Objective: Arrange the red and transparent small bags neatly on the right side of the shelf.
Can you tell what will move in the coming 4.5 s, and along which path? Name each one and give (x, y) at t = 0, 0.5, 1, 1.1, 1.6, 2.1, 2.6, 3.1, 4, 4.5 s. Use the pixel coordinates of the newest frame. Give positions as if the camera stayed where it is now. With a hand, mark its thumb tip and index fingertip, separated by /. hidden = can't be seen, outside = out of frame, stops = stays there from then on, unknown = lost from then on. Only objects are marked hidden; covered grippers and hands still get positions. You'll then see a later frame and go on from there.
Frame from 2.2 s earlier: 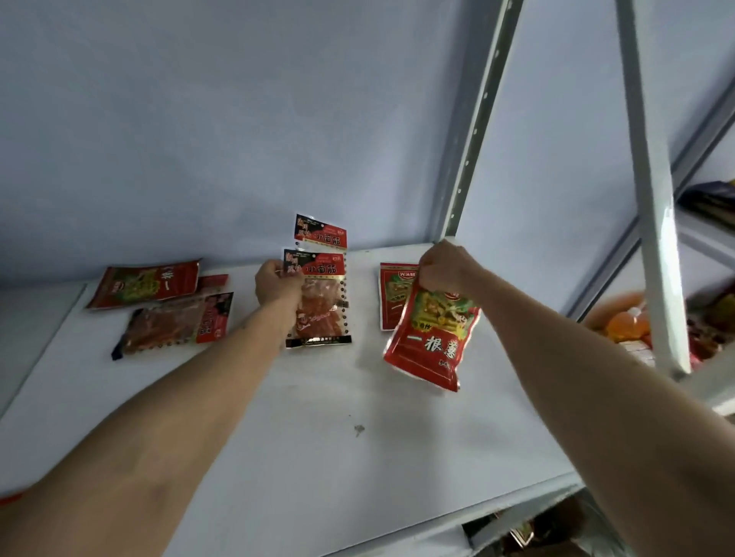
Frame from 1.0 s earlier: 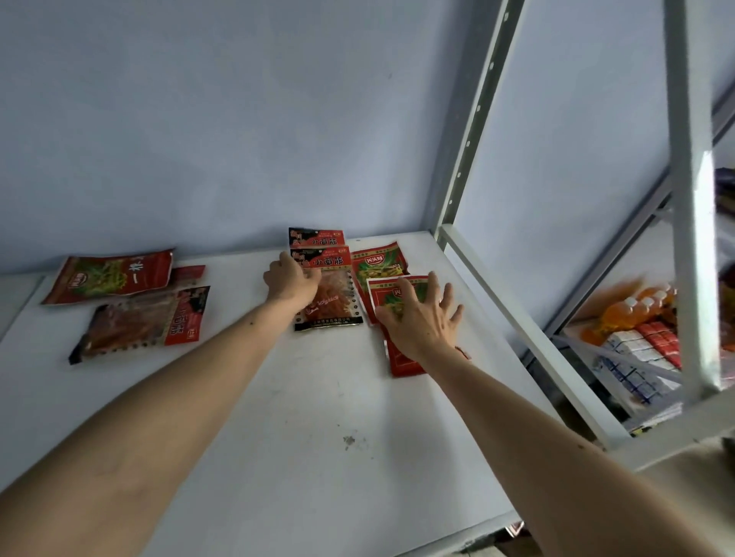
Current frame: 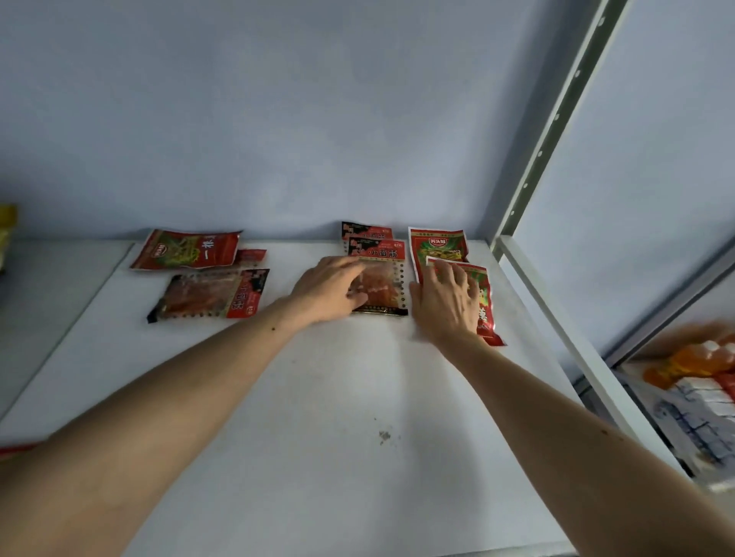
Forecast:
red snack bag with green picture: (466, 301) (451, 294) stops
red snack bag with green picture: (187, 249) (187, 249) (187, 249) (187, 247) (204, 254) (183, 227) (230, 214) (296, 249) (277, 243) (291, 259)
pair of transparent snack packets: (374, 270) (364, 258) stops
transparent snack packet with red top: (210, 294) (210, 294) (190, 298) (196, 301) (218, 330) (241, 333) (291, 326) (376, 338) (375, 305) (371, 295)
left hand: (366, 295)/(370, 260) (180, 312)/(182, 281) (147, 263)/(128, 243) (155, 257)/(131, 239) (172, 271)/(147, 246) (157, 230)/(159, 221) (197, 177)/(202, 179) (279, 251)/(288, 219) (272, 203)/(272, 206) (289, 225)/(288, 229)
right hand: (411, 281)/(423, 263) (255, 281)/(272, 265) (194, 307)/(232, 260) (200, 316)/(243, 269) (240, 350)/(249, 302) (266, 338)/(275, 321) (334, 329)/(329, 302) (408, 345)/(412, 317) (402, 267)/(392, 264) (353, 290)/(365, 283)

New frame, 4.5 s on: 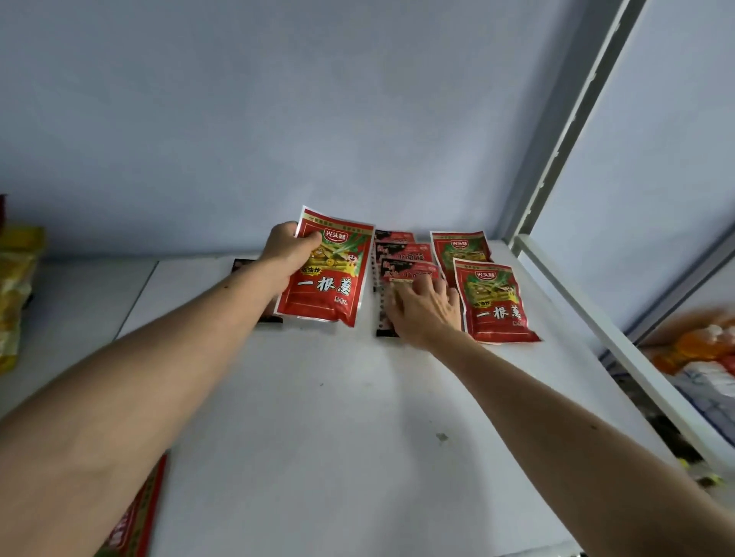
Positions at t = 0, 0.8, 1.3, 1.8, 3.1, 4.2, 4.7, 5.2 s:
red snack bag with green picture: (327, 268) (494, 325) (510, 346) (518, 336) stops
red snack bag with green picture: (132, 519) (132, 519) (132, 519) (132, 519) (116, 500) (377, 279) (477, 314) (528, 360)
transparent snack packet with red top: (258, 296) (258, 296) (258, 296) (258, 296) (289, 316) (398, 351) (406, 347) (406, 347)
left hand: (323, 234)/(321, 238) (480, 328)/(466, 290) (422, 310)/(414, 284) (206, 333)/(199, 310) (165, 449)/(171, 433) (359, 281)/(357, 270) (476, 323)/(437, 278) (482, 325)/(456, 275)
right hand: (389, 295)/(397, 287) (522, 321)/(533, 304) (494, 302)/(511, 285) (262, 322)/(281, 307) (282, 354)/(323, 309) (409, 293)/(393, 327) (512, 306)/(524, 291) (555, 338)/(559, 338)

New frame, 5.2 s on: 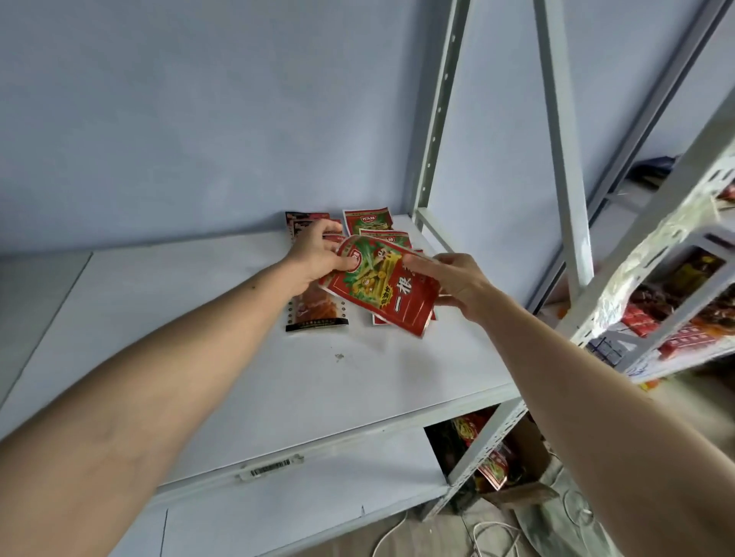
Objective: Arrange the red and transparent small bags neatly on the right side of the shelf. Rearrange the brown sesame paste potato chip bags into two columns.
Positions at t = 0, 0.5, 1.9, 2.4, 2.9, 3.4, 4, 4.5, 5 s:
red snack bag with green picture: (385, 283) (400, 312) (412, 312) (409, 301) stops
pair of brown sesame chip bags: outside outside outside outside outside outside outside outside (112, 265)
left hand: (359, 266)/(342, 233) (387, 305)/(382, 258) (386, 316)/(384, 267) (218, 309)/(215, 273) outside outside outside outside (134, 294)/(104, 236)
right hand: (400, 264)/(414, 268) (401, 302)/(423, 308) (402, 269)/(430, 263) (261, 263)/(272, 246) outside outside outside outside/(38, 249) (152, 263)/(182, 257)

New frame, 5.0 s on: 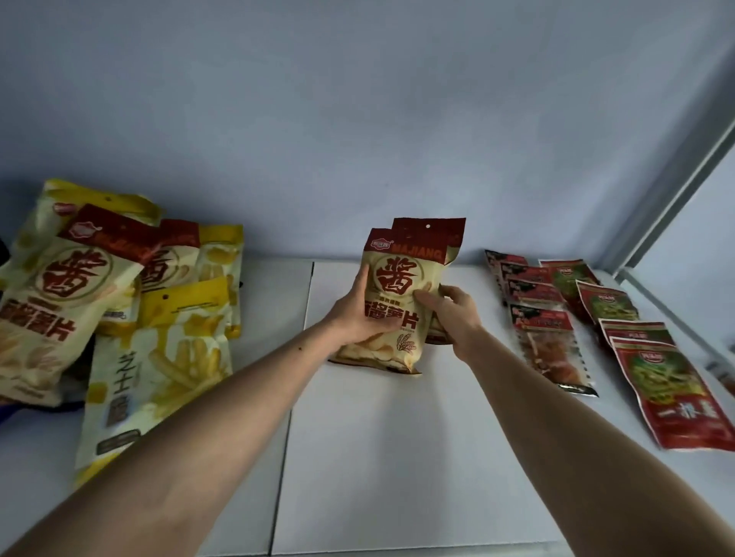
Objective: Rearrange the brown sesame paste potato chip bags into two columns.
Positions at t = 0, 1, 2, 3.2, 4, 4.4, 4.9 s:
pair of brown sesame chip bags: (399, 294) (423, 309) (420, 269) stops
brown sesame chip bag: (168, 255) (168, 255) (167, 263) (195, 209) (424, 299) (453, 364) (430, 294)
brown sesame chip bag: (63, 301) (63, 301) (75, 295) (82, 259) (295, 270) (377, 365) (450, 415)
left hand: (408, 325)/(372, 260) (432, 343)/(400, 295) (106, 305)/(71, 271) (96, 276)/(49, 239) (318, 275)/(276, 237) (407, 365)/(361, 326) (497, 416)/(421, 372)
right hand: (415, 294)/(428, 290) (434, 301)/(449, 299) (160, 280)/(172, 285) (213, 198)/(214, 199) (460, 275)/(459, 261) (476, 342)/(467, 335) (508, 343)/(503, 355)

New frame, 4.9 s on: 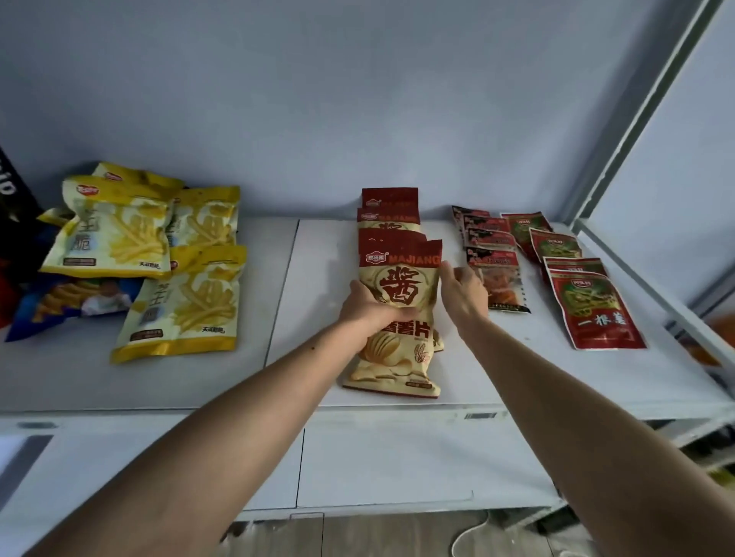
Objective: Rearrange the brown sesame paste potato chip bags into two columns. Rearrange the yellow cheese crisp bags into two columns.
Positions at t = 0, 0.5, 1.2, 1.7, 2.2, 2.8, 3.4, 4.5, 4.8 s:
brown sesame chip bag: (396, 317) (399, 330) (404, 317) (395, 300) stops
yellow cheese crisp bag: (186, 303) (186, 303) (186, 303) (186, 303) (192, 303) (211, 288) (267, 303) (268, 263) (274, 254)
yellow cheese crisp bag: (207, 218) (207, 218) (207, 218) (207, 218) (207, 218) (235, 204) (283, 220) (304, 213) (307, 211)
left hand: (427, 310)/(377, 289) (400, 327)/(369, 297) (376, 296)/(344, 269) (190, 264)/(181, 239) (138, 263)/(158, 223) (194, 210)/(181, 204) (256, 213)/(249, 216) (275, 203)/(276, 205) (282, 202)/(282, 212)
right hand: (446, 263)/(446, 277) (412, 298)/(432, 287) (418, 262)/(438, 260) (250, 228)/(269, 216) (208, 257)/(238, 259) (251, 246)/(264, 243) (308, 259)/(319, 258) (282, 250)/(306, 246) (279, 246)/(314, 235)

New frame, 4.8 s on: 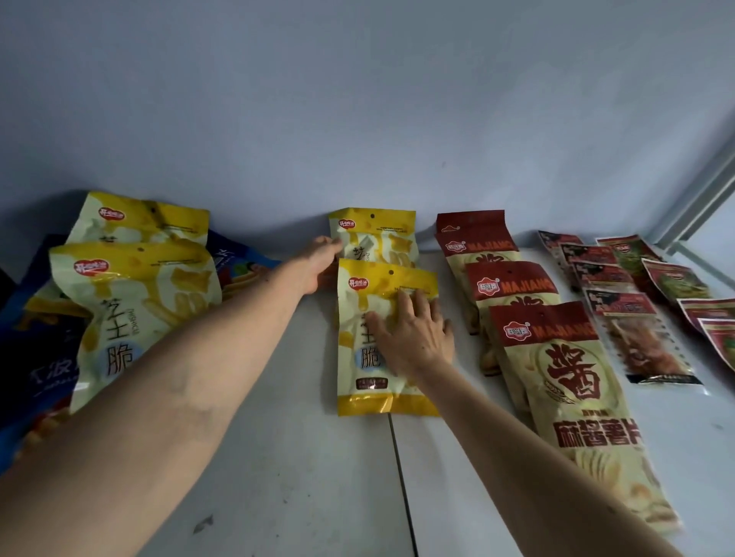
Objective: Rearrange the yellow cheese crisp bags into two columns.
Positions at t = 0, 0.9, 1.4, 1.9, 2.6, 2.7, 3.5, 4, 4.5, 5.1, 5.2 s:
pair of yellow cheese crisp bags: (138, 299) (138, 299) (138, 299) (153, 306) (169, 255) (190, 248) (421, 423) (423, 451) (427, 459) (425, 417) (425, 417)
left hand: (348, 239)/(343, 249) (356, 267)/(319, 245) (240, 277)/(227, 248) (120, 287)/(58, 266) (129, 251)/(122, 239) (151, 234)/(146, 231) (394, 367)/(365, 369) (396, 402)/(355, 350) (402, 365)/(383, 305) (428, 365)/(417, 313) (430, 364)/(420, 312)
right hand: (370, 310)/(403, 286) (354, 331)/(385, 292) (259, 315)/(281, 292) (144, 360)/(232, 306) (165, 309)/(217, 291) (196, 270)/(238, 287) (457, 394)/(487, 397) (447, 444)/(507, 400) (409, 519)/(441, 422) (388, 504)/(410, 408) (389, 502)/(410, 405)

